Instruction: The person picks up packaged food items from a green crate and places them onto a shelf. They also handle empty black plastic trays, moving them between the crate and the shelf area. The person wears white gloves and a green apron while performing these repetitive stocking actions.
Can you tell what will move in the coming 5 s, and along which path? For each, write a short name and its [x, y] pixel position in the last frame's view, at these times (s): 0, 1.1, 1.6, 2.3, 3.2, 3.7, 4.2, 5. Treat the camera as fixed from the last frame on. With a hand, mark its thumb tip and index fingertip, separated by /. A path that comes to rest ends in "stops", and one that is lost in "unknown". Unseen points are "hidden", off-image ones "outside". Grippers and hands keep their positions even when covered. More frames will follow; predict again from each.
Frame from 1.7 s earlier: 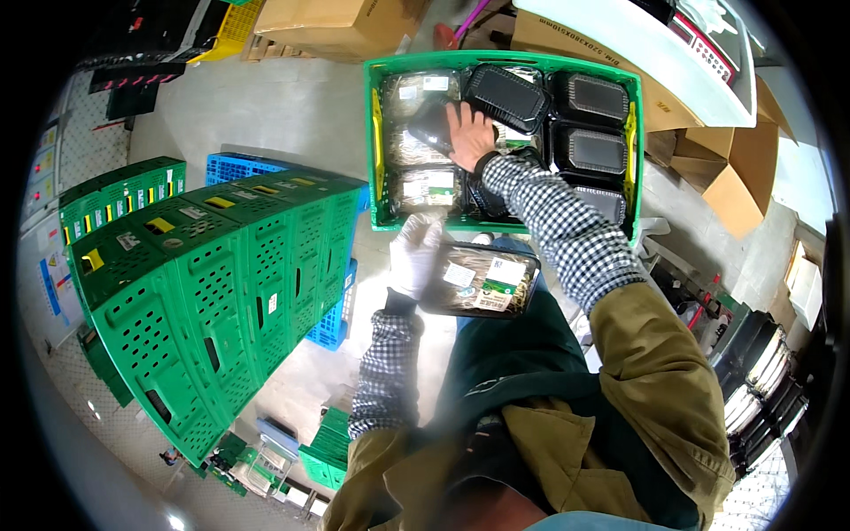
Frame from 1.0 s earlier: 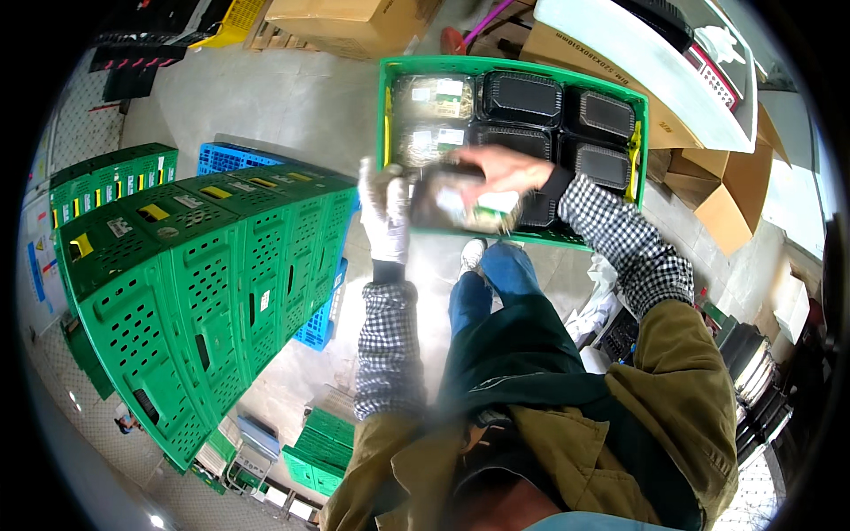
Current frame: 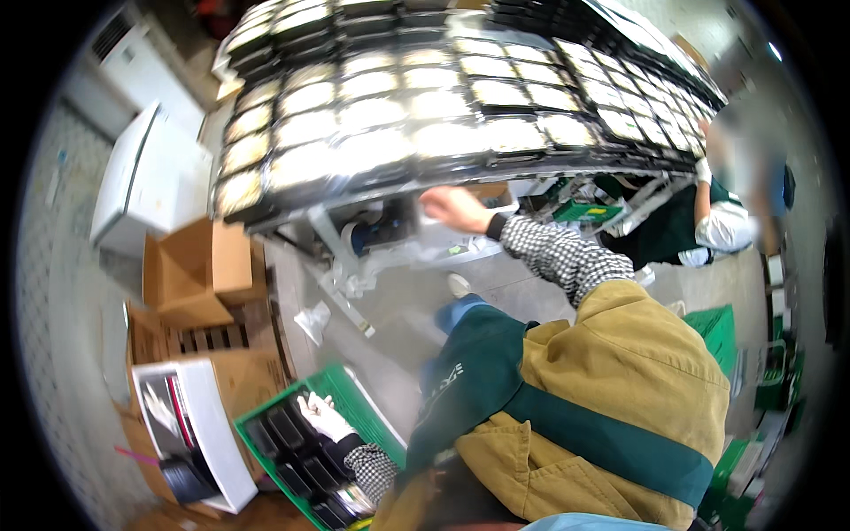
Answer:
green plastic crate: [319, 451] [319, 451] [319, 451] [342, 444] outside outside outside outside
pair of black mushroom trays: hidden [512, 119] [363, 499] [380, 498] [380, 498] hidden hidden hidden
left hand: [315, 396]/[300, 395] [439, 247]/[429, 238] [488, 507]/[485, 509] [384, 518]/[391, 526] outside unknown
right hand: [431, 208]/[427, 199] [497, 97]/[502, 88] [339, 503]/[335, 495] [281, 386]/[277, 377] [173, 498]/[181, 492] outside unknown

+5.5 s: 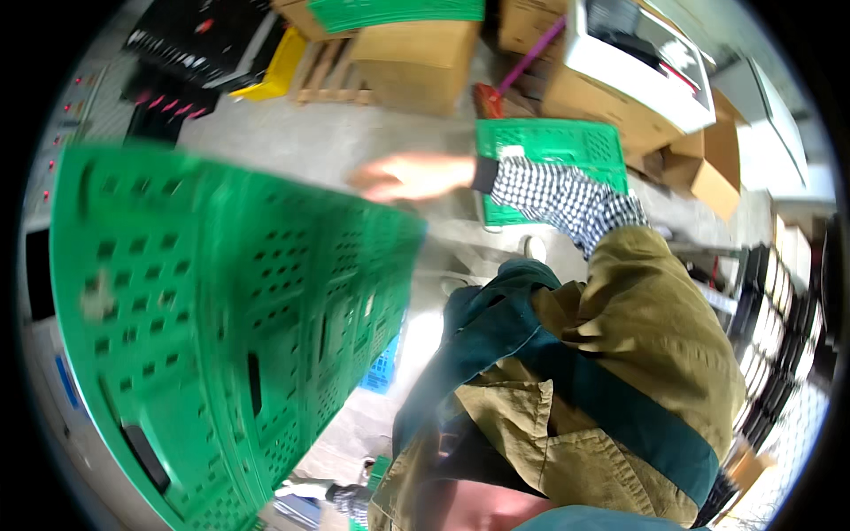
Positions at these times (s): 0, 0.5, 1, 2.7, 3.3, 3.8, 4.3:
green plastic crate: [551, 166] [548, 170] [554, 162] [568, 138] [577, 144] [596, 173] [653, 243]
left hand: [281, 484]/[274, 477] [495, 227]/[486, 214] [532, 183]/[532, 177] [478, 154]/[462, 136] [513, 177]/[499, 154] [563, 231]/[548, 223] [654, 263]/[664, 243]
right hand: [383, 197]/[363, 175] [565, 177]/[562, 165] [565, 172]/[561, 167] [541, 157]/[545, 136] [693, 171]/[690, 169] [626, 304]/[625, 301] [648, 431]/[649, 429]

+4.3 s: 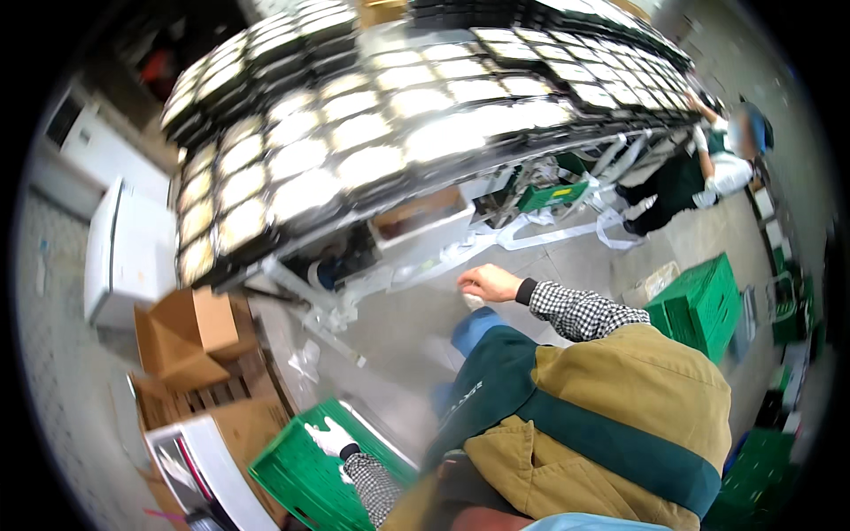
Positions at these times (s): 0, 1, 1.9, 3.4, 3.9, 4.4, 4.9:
green plastic crate: [325, 471] hidden [219, 472] stops
green plastic crate: [704, 303] [704, 303] [711, 313] [702, 303] [724, 307] [723, 301] [740, 278]
left hand: [329, 419]/[307, 424] [605, 198]/[606, 196] [725, 284]/[730, 282] [722, 293]/[724, 293] [752, 268]/[750, 262] [738, 233]/[734, 231] [684, 166]/[677, 153]
right hand: [466, 290]/[462, 283] [679, 319]/[676, 323] [724, 311]/[725, 317] [720, 305]/[719, 309] [738, 326]/[738, 335] [750, 351]/[750, 355] [741, 224]/[739, 229]

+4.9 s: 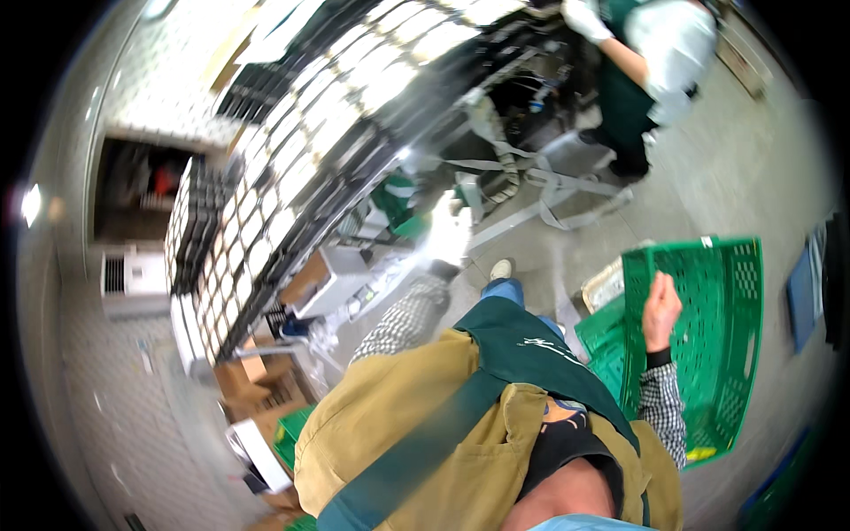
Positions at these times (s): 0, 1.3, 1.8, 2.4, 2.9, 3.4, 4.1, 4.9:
pair of black mushroom trays: hidden [324, 136] [707, 332] [678, 347] [707, 334] [706, 341] [704, 350] [704, 350]
pair of black mushroom trays: hidden [238, 175] [618, 176] [682, 272] [706, 280] [706, 283] stops
pair of black mushroom trays: hidden hidden hidden hidden hidden [393, 81] [391, 87] [709, 426]
pair of black mushroom trays: hidden hidden hidden hidden hidden [247, 191] [235, 160] [567, 142]
left hand: [464, 210]/[447, 192] [214, 193]/[208, 186] [631, 124]/[626, 123] [700, 275]/[695, 259] [671, 284]/[669, 277] [255, 155]/[242, 161] [212, 160]/[209, 159] [568, 75]/[556, 81]
right hand: [658, 277]/[655, 286] [308, 114]/[320, 111] [737, 356]/[734, 371] [708, 375]/[699, 378] [738, 287]/[741, 285] [399, 59]/[405, 52] [394, 59]/[407, 57] [728, 426]/[724, 436]

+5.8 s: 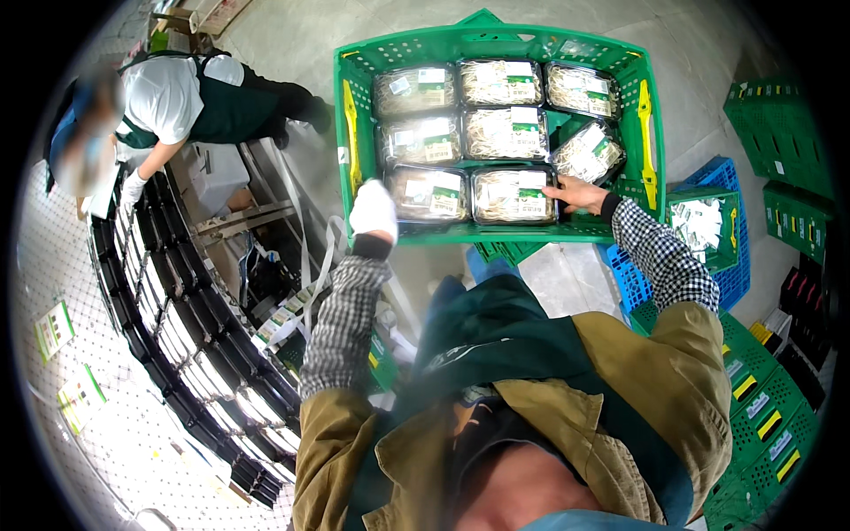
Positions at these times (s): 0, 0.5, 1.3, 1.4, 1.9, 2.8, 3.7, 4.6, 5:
pair of black mushroom trays: [469, 195] [480, 178] [500, 166] hidden hidden hidden hidden hidden hidden
pair of black mushroom trays: hidden hidden hidden hidden [223, 411] [233, 441] [622, 214] [593, 171] [593, 171]
pair of black mushroom trays: hidden hidden hidden hidden [290, 451] [310, 483] [337, 379] [507, 157] [522, 161]
left hand: [385, 185]/[379, 187] [444, 220]/[440, 210] [313, 449]/[310, 450] [304, 471]/[301, 476] [284, 465]/[292, 467] [302, 484]/[308, 484] [288, 406]/[292, 408] [470, 131]/[462, 138] [507, 179]/[507, 144]
right hand: [547, 190]/[549, 196] [595, 182]/[598, 181] [548, 110]/[562, 100] [444, 114]/[455, 100] [205, 400]/[205, 394] [222, 449]/[222, 439] [655, 190]/[659, 206] [599, 127]/[599, 119] [601, 60]/[598, 57]

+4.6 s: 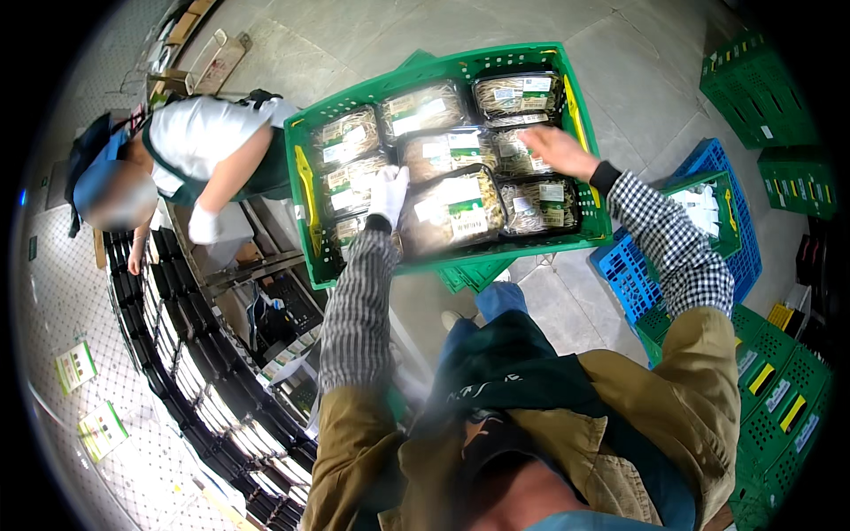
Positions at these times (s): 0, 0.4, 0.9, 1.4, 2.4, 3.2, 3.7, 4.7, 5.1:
pair of black mushroom trays: [449, 186] [461, 187] [443, 204] [443, 204] [443, 204] [443, 204] [443, 204] hidden hidden
pair of black mushroom trays: hidden hidden hidden [206, 416] [213, 409] [364, 397] [535, 184] [526, 185] [526, 185]
pair of black mushroom trays: hidden hidden hidden [262, 464] [295, 473] [265, 437] [327, 362] [409, 208] [425, 198]
left hand: [408, 168]/[405, 175] [449, 206]/[443, 174] [372, 331]/[359, 314] [268, 473]/[272, 484] [294, 493]/[295, 493] [240, 460]/[240, 458] [267, 385]/[268, 376] [343, 212]/[337, 194] [304, 316]/[287, 308]
right hand: [527, 137]/[531, 129] [529, 70]/[527, 68] [543, 117]/[507, 99] [241, 359]/[237, 354] [209, 388]/[209, 376] [358, 346]/[379, 341] [570, 146]/[568, 133] [430, 235]/[405, 182] [479, 241]/[470, 213]

